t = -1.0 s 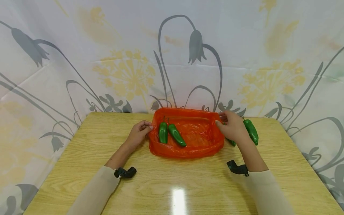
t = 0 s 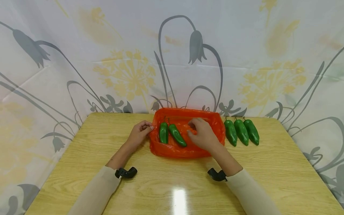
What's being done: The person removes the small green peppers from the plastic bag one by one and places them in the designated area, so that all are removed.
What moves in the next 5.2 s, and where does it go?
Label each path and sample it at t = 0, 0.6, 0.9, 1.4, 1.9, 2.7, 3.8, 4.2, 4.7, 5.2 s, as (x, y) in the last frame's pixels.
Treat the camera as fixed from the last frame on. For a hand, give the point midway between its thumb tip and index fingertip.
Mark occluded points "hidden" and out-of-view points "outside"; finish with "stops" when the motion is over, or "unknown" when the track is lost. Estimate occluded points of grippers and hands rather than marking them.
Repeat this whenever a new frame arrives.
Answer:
small green pepper: (177, 136) (177, 136) (177, 136) (176, 133) (176, 133) (178, 132) (179, 130) (181, 128) (184, 128) (185, 126)
right hand: (189, 128) (178, 132) (176, 133) (174, 133) (178, 134) (182, 134) (183, 131) (184, 130) (187, 130) (188, 128)

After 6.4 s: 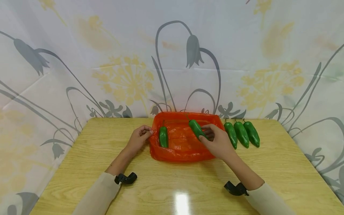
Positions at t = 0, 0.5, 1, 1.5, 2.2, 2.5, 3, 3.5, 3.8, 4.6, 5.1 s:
small green pepper: (197, 130) (208, 129) (221, 129) (231, 127) (244, 124) (249, 124) (254, 125) (260, 126) (263, 128) (263, 131) (262, 132)
right hand: (201, 133) (212, 132) (225, 131) (234, 128) (247, 124) (251, 124) (257, 123) (263, 126) (265, 127) (268, 130) (267, 132)

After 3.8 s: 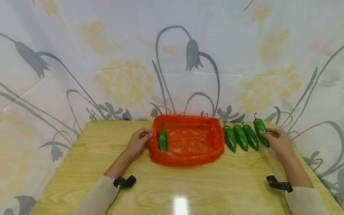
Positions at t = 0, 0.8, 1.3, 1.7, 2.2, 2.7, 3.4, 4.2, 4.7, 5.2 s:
right hand: (264, 130) (266, 133) (266, 134) (266, 136) (267, 136) (268, 136) (267, 135) (267, 134) (267, 131) (257, 126)

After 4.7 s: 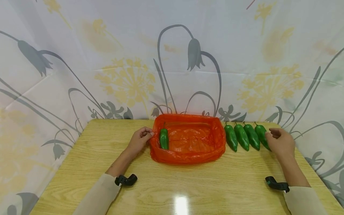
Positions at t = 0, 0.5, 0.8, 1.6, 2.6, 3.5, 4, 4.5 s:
right hand: (269, 130) (259, 126) (251, 125) (233, 125) (204, 123) (187, 129) (177, 130) (167, 132)

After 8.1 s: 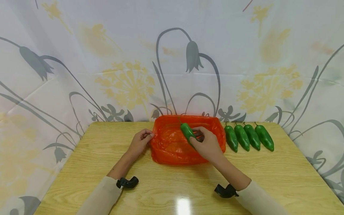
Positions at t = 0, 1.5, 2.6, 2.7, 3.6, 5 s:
small green pepper: (188, 133) (235, 130) (258, 126) (260, 127) (276, 130) (275, 134)
right hand: (192, 134) (238, 129) (262, 124) (263, 124) (281, 130) (282, 137)

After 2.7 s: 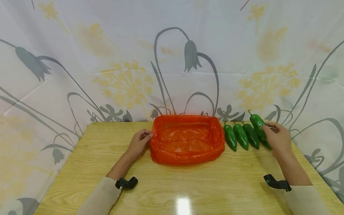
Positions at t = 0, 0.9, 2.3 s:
small green pepper: (259, 126) (274, 129) (273, 133)
right hand: (262, 123) (279, 129) (280, 136)

